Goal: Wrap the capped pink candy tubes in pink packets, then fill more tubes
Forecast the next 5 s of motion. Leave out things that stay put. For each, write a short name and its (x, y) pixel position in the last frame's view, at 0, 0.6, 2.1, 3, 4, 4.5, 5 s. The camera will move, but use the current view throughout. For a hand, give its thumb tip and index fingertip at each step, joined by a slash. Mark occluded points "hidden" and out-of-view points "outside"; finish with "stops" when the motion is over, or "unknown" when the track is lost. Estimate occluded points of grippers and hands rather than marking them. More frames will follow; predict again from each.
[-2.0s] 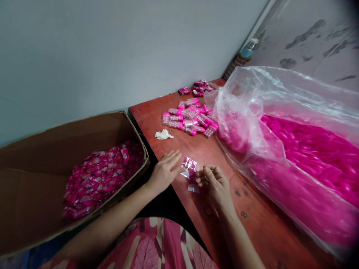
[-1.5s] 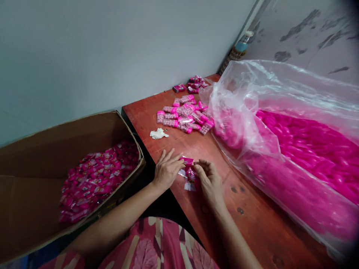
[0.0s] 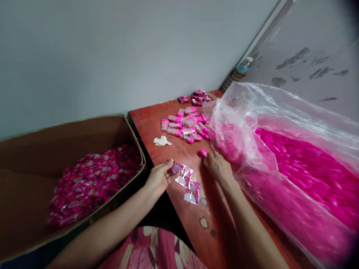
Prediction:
pink-capped candy tube: (204, 155) (182, 175) (180, 173) hidden hidden hidden hidden
pink printed packet: (185, 175) (185, 175) (185, 175) (187, 175) (170, 169) (169, 162) (170, 158)
pink-capped candy tube: hidden hidden hidden hidden hidden (201, 152) (189, 170)
left hand: (173, 161)/(172, 163) (175, 160)/(175, 163) (185, 176)/(185, 182) (185, 175)/(187, 171) (176, 166)/(173, 172) (170, 159)/(170, 161) (168, 156)/(168, 158)
right hand: (204, 158)/(206, 158) (179, 180)/(176, 185) (185, 180)/(185, 177) (200, 177)/(198, 178) (192, 133)/(198, 133) (202, 151)/(208, 147) (189, 172)/(186, 179)

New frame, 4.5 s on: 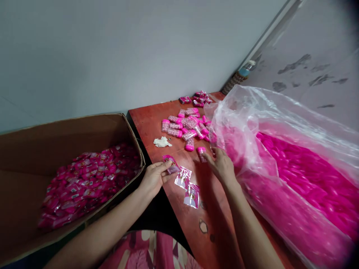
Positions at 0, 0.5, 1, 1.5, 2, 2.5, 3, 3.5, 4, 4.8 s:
pink printed packet: (171, 164) (171, 161) (173, 163) (179, 164) (180, 167) (178, 169) (164, 163) hidden hidden hidden
pink-capped candy tube: (202, 155) (192, 174) (184, 176) (181, 176) (182, 177) (180, 182) (165, 166) hidden hidden hidden
pink printed packet: (183, 177) (183, 177) (183, 177) (183, 177) (183, 177) (183, 177) (183, 177) (183, 177) (188, 187) (176, 178)
left hand: (171, 162)/(171, 163) (169, 158)/(169, 160) (173, 161)/(173, 162) (182, 167)/(180, 173) (186, 174)/(185, 181) (183, 176)/(182, 183) (164, 171)/(168, 172) (185, 180)/(187, 174) (186, 179)/(188, 173) (179, 171)/(182, 173)
right hand: (203, 154)/(209, 150) (191, 176)/(188, 183) (181, 179)/(178, 182) (179, 181)/(176, 185) (179, 182)/(178, 186) (184, 189)/(180, 184) (186, 180)/(187, 183) (202, 181)/(199, 186) (198, 184)/(197, 188) (186, 170)/(187, 165)

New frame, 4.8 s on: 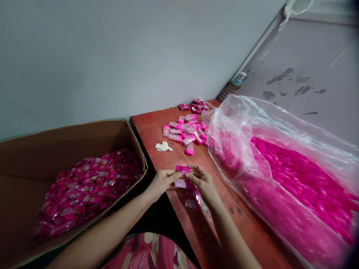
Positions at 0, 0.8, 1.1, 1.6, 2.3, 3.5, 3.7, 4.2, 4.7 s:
pink printed packet: (182, 176) (163, 161) (174, 168) (181, 175) (188, 175) hidden hidden hidden hidden
pink-capped candy tube: (189, 149) (192, 169) (184, 184) (183, 184) (184, 181) hidden hidden hidden hidden
left hand: (181, 174)/(183, 176) (169, 162)/(169, 166) (176, 164)/(175, 168) (180, 167)/(180, 176) (188, 179)/(186, 186) (184, 181)/(182, 168) (186, 181)/(190, 177) (188, 180)/(187, 171) (180, 176)/(179, 181)
right hand: (187, 172)/(188, 168) (190, 170)/(186, 172) (182, 185)/(179, 189) (182, 186)/(179, 190) unknown

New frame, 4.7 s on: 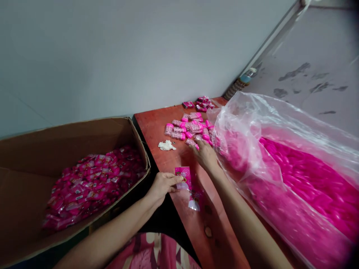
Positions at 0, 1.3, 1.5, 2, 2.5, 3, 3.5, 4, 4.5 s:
pink printed packet: (183, 178) (172, 167) (173, 167) (182, 167) (184, 170) (179, 166) (181, 172) hidden hidden
pink-capped candy tube: (192, 144) (180, 179) (178, 179) (183, 178) (185, 180) (181, 180) (182, 176) hidden hidden
left hand: (183, 176)/(182, 181) (171, 164)/(170, 166) (174, 164)/(174, 168) (186, 172)/(185, 179) (189, 176)/(187, 185) (184, 172)/(184, 183) (184, 181)/(182, 190) (173, 157)/(170, 145) (190, 181)/(191, 169)
right hand: (191, 146)/(193, 142) (177, 183)/(176, 187) (177, 183)/(175, 188) (181, 183)/(179, 187) (186, 181)/(183, 190) (185, 183)/(179, 185) (182, 183)/(185, 183) (208, 179)/(205, 184) (206, 181)/(204, 186)

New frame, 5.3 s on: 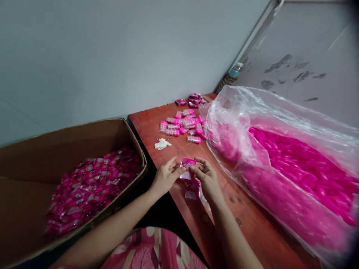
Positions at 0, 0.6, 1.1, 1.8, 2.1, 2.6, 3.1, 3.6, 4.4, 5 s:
pink printed packet: (187, 168) (176, 166) (174, 165) (166, 172) (164, 173) (165, 172) (169, 159) (175, 160) (175, 161) (145, 155)
pink-capped candy tube: (194, 139) (192, 138) (188, 149) (188, 149) (188, 149) (191, 149) (180, 175) (181, 173) (179, 172) (148, 156)
left hand: (185, 170)/(185, 163) (178, 164)/(177, 171) (177, 163)/(176, 169) (143, 197)/(151, 191) (160, 172)/(166, 173) (166, 167)/(165, 172) (168, 156)/(168, 158) (177, 161)/(177, 167) (181, 166)/(182, 173) (152, 160)/(158, 158)
right hand: (191, 166)/(194, 160) (187, 138)/(189, 137) (178, 160)/(177, 156) (168, 169)/(171, 166) (165, 169)/(167, 166) (189, 149)/(194, 150) (180, 178)/(178, 183) (182, 176)/(179, 180) (184, 179)/(182, 175) (192, 171)/(191, 172)

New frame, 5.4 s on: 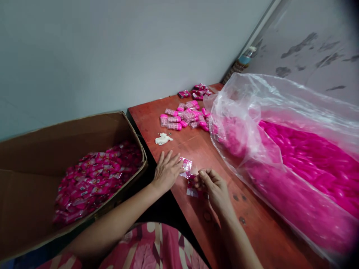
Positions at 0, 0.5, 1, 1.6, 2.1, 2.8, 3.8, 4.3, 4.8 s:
pink printed packet: (186, 167) (192, 167) (184, 161) (177, 165) (169, 163) (160, 158) (166, 152) (172, 151) (173, 152)
pink-capped candy tube: (174, 126) (174, 126) (174, 126) (174, 126) (175, 126) (184, 135) (177, 164) (178, 163) (180, 163)
left hand: (188, 171)/(189, 163) (187, 169)/(191, 161) (181, 165)/(184, 156) (180, 160)/(180, 165) (171, 157)/(171, 163) (163, 153)/(164, 156) (166, 149)/(169, 153) (179, 156)/(177, 161) (182, 157)/(181, 163)
right hand: (201, 171)/(200, 176) (192, 165)/(196, 157) (195, 161)/(199, 154) (193, 164)/(199, 158) (173, 131)/(172, 123) (186, 136)/(191, 134) (175, 170)/(173, 177) (178, 169)/(174, 176) unknown

